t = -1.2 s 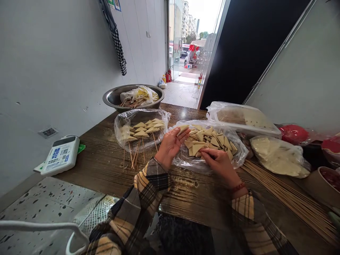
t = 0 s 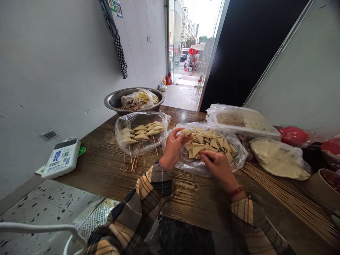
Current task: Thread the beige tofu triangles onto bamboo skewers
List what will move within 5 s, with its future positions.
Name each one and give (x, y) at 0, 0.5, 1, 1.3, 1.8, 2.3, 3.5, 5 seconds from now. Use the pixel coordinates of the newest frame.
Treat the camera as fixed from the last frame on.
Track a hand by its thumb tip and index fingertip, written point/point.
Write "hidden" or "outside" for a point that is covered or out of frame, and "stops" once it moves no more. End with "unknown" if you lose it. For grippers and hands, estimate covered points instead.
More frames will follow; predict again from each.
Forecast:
beige tofu triangle: (187, 132) (189, 134) (190, 133) (191, 134) (191, 135) (192, 137) (197, 136) hidden
left hand: (186, 132)/(184, 130) (189, 134)/(186, 131) (187, 130)/(190, 130) (188, 131)/(191, 132) (189, 132)/(192, 134) (193, 133)/(197, 135) (198, 135)/(203, 138) (197, 138)/(195, 141)

